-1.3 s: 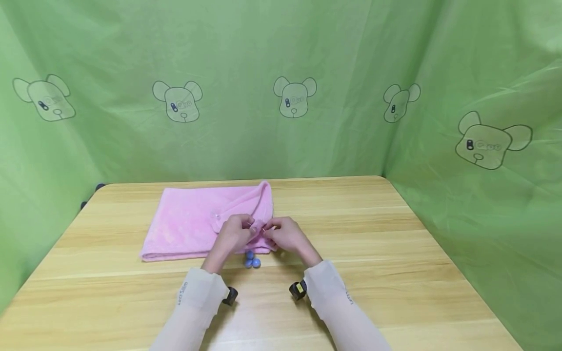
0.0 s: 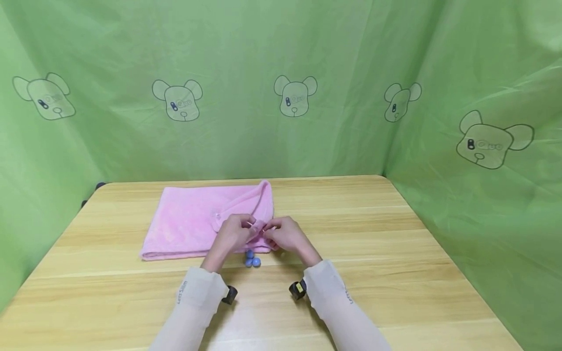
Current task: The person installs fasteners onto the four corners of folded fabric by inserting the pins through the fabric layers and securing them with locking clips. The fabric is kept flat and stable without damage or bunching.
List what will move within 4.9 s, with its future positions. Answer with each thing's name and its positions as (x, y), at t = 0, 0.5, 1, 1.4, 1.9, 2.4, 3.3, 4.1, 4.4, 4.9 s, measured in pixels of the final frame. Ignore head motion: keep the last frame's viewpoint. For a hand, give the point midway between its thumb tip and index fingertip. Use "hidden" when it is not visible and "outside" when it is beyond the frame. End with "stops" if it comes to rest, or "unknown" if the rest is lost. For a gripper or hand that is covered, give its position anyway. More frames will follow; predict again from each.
left hand: (272, 228) (272, 228) (273, 228) (271, 223) (274, 228) (274, 230) (274, 232) (269, 249) (270, 257) (268, 257)

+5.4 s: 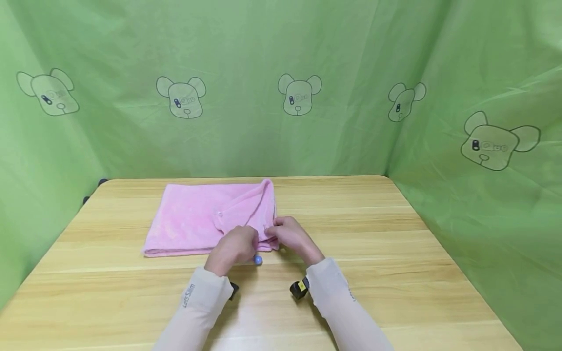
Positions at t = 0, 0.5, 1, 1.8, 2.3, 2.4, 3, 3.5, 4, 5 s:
left hand: (270, 252) (268, 250) (264, 251) (265, 235) (270, 217) (271, 216) (274, 214) (276, 217) stops

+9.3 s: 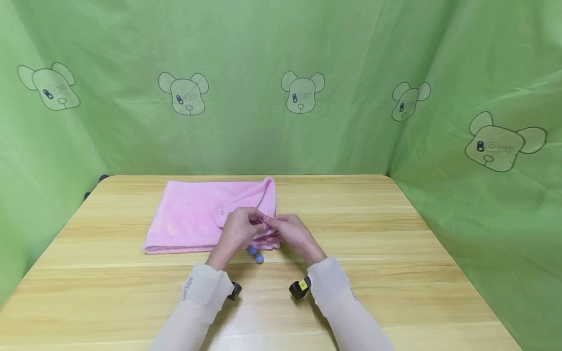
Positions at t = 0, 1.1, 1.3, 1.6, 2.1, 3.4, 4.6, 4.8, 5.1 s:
left hand: (282, 223) (278, 226) (275, 223) (266, 215) (246, 213) (247, 208) (279, 229) stops
right hand: (276, 222) (278, 219) (278, 220) (282, 220) (283, 235) (287, 236) unknown

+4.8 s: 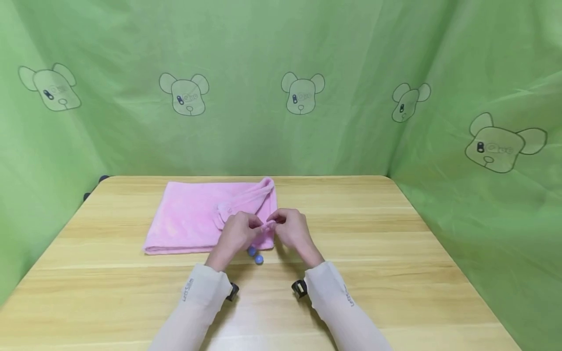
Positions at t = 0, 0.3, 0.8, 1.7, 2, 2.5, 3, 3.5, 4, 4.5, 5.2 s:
small clear fastener pin: hidden hidden hidden hidden hidden hidden (284, 231) (280, 228) (278, 227) (279, 228) (268, 227)
right hand: (283, 222) (289, 221) (306, 229) (309, 234) (309, 235) (306, 235) (303, 231) (296, 226) (296, 228) (294, 228) (282, 230)

